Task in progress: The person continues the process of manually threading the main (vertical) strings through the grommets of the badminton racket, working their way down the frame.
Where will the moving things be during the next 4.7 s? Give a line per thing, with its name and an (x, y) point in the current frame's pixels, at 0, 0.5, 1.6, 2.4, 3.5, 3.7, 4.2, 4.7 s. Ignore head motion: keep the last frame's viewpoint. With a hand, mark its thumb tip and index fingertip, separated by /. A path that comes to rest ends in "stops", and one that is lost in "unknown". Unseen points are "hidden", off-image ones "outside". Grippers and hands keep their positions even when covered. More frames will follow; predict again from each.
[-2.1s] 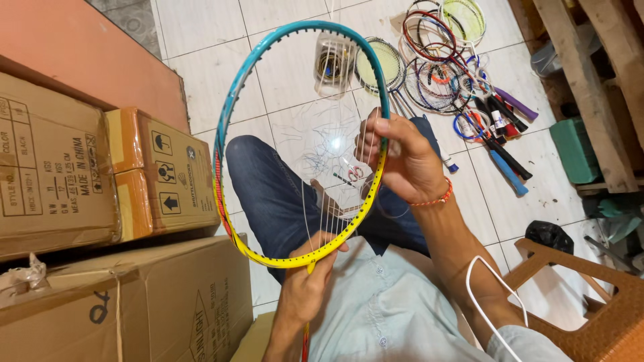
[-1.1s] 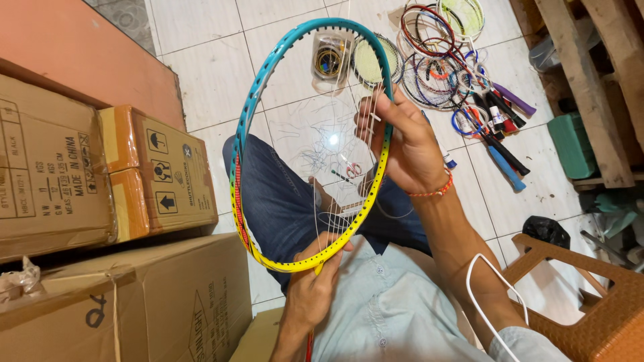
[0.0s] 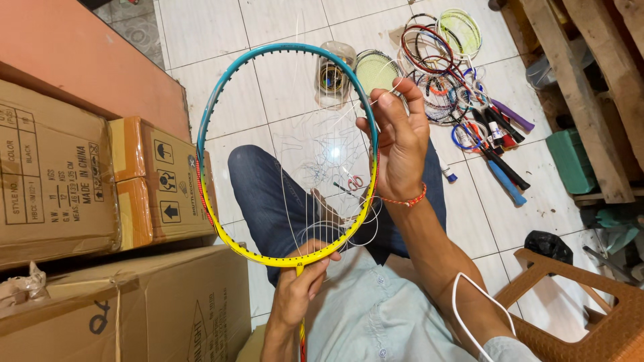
teal, yellow and red badminton racket: (300, 262) (296, 254) (301, 250) (294, 222) (297, 231) (295, 230) (292, 197) (184, 230)
thin white racket string: (352, 216) (333, 210) (341, 211) hidden (315, 204) (316, 203) (390, 163) hidden
left hand: (327, 258)/(338, 259) (318, 245)/(329, 247) (321, 251)/(336, 240) (308, 225)/(320, 216) (315, 230)/(330, 223) (315, 230)/(330, 223) (317, 200)/(329, 195) (218, 222)/(230, 208)
right hand: (384, 98)/(399, 85) (348, 162)/(349, 145) (361, 159)/(356, 159) (355, 213)/(344, 219) (341, 162)/(338, 157) (337, 177)/(333, 176) (420, 147)/(439, 133) (436, 127)/(438, 128)

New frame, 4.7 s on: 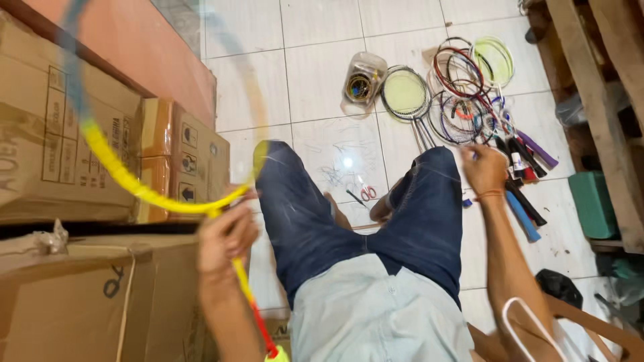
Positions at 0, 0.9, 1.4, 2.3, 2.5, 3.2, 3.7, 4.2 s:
teal, yellow and red badminton racket: (212, 208) (221, 209) (250, 198) (322, 196) (333, 192) (318, 34) (308, 18) (328, 232)
thin white racket string: hidden hidden (353, 226) (360, 224) (364, 223) hidden hidden (286, 251)
left hand: (245, 205)/(258, 194) (251, 203)/(262, 191) (282, 197)/(294, 171) (351, 194)/(357, 207) (359, 185)/(367, 204) (275, 12)/(323, 59) (343, 56)/(360, 66) (363, 229)/(375, 224)
right hand: (463, 147)/(465, 148) (386, 163)/(392, 135) (348, 171)/(362, 188) (352, 190)/(354, 190) (404, 144)/(382, 139) (335, 173)/(321, 179) (377, 144)/(363, 145) (370, 206)/(367, 202)

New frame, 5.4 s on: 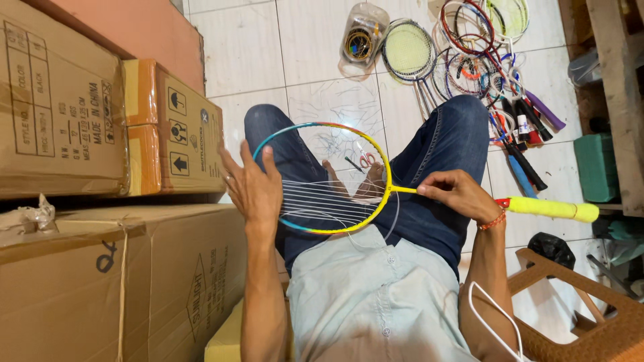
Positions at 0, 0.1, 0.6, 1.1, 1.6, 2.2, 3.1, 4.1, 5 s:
teal, yellow and red badminton racket: (390, 188) (395, 186) (383, 204) (367, 206) stops
thin white racket string: (322, 204) (324, 204) (322, 220) (367, 167) (344, 169) (346, 163) (365, 132) stops
left hand: (266, 149)/(245, 142) (268, 148)/(268, 151) (289, 105)/(278, 49) (363, 145)/(369, 108) (282, 144)/(291, 121) (295, 117)/(298, 109) (358, 136)/(357, 125) (359, 120)/(357, 117) (312, 76)/(325, 90)
right hand: (419, 193)/(419, 195) (420, 190)/(421, 193) (366, 195)/(369, 202) (388, 163)/(396, 123) (420, 116)/(409, 125) (432, 104)/(421, 115) (383, 121)/(378, 128) (386, 120)/(381, 125) (383, 125)/(376, 130)

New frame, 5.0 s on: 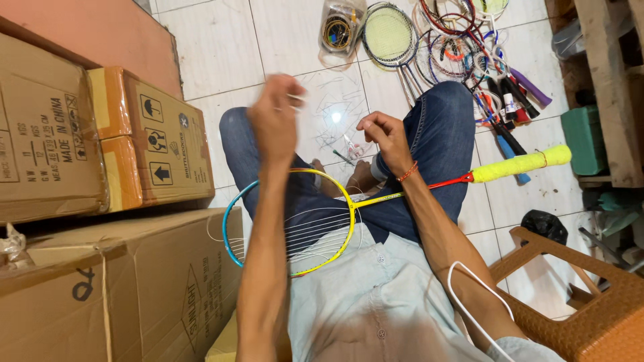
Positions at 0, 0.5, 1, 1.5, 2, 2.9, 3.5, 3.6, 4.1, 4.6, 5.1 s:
thin white racket string: (347, 131) (346, 134) (353, 151) (340, 135) (347, 139) (355, 126) (361, 118) (354, 131) (345, 128) (351, 126) (352, 123)
left hand: (280, 78)/(296, 90) (245, 78)/(215, 65) (346, 146)/(350, 150) (332, 132)/(339, 131) (345, 141)/(347, 125) (330, 132)/(324, 115) (325, 129)/(323, 115) (345, 136)/(329, 103) (325, 134)/(326, 122) (347, 144)/(339, 113) (321, 135)/(320, 117)
right hand: (363, 121)/(357, 126) (361, 121)/(354, 123) (370, 113)/(355, 110) (346, 139)/(340, 132) (347, 141)/(347, 131) (363, 121)/(363, 113) (371, 115)/(375, 108) (356, 127)/(357, 119) (360, 123)/(360, 115) (355, 125)/(357, 116) (366, 116)/(370, 109)

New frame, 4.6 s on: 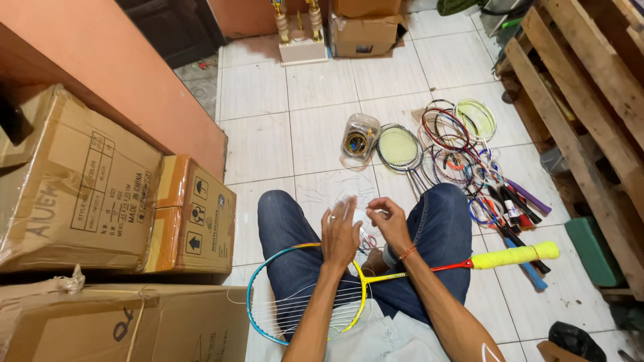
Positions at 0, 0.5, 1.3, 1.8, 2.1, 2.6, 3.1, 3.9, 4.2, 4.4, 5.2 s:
left hand: (361, 223)/(356, 199) (340, 215)/(340, 201) (349, 220)/(354, 217) (358, 220)/(355, 199) (354, 222)/(357, 210) (358, 220)/(346, 191) (344, 219)/(337, 192) (344, 219)/(335, 193) (348, 219)/(342, 194) (337, 218)/(336, 203) (339, 218)/(338, 207)
right hand: (368, 210)/(370, 203) (377, 204)/(380, 198) (365, 213)/(367, 207) (360, 216)/(365, 207) (360, 217)/(365, 209) (372, 209)/(377, 203) (383, 204)/(387, 197) (385, 203)/(389, 196) (375, 208)/(380, 200) (381, 205)/(384, 199) (373, 208)/(375, 200)

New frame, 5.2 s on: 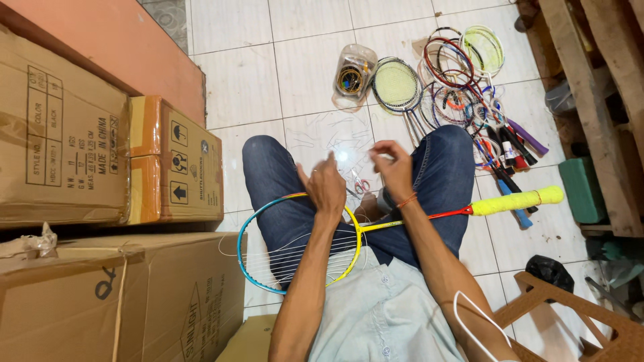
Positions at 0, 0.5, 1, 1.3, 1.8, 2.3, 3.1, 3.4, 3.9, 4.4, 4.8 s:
left hand: (334, 166)/(332, 154) (351, 167)/(354, 154) (349, 166)/(338, 135) (354, 169)/(346, 138) (338, 165)/(330, 136) (338, 164)/(337, 151) (359, 169)/(353, 143) (358, 168)/(353, 142) (339, 166)/(328, 138) (349, 167)/(352, 158) (339, 167)/(342, 143)
right hand: (371, 154)/(374, 144) (356, 164)/(358, 156) (368, 157)/(371, 149) (363, 159)/(366, 151) (381, 151)/(384, 143) (380, 152)/(382, 145) (361, 161)/(365, 152) (361, 162)/(364, 154) (378, 150)/(382, 143) (365, 156)/(368, 149) (382, 149)/(385, 142)

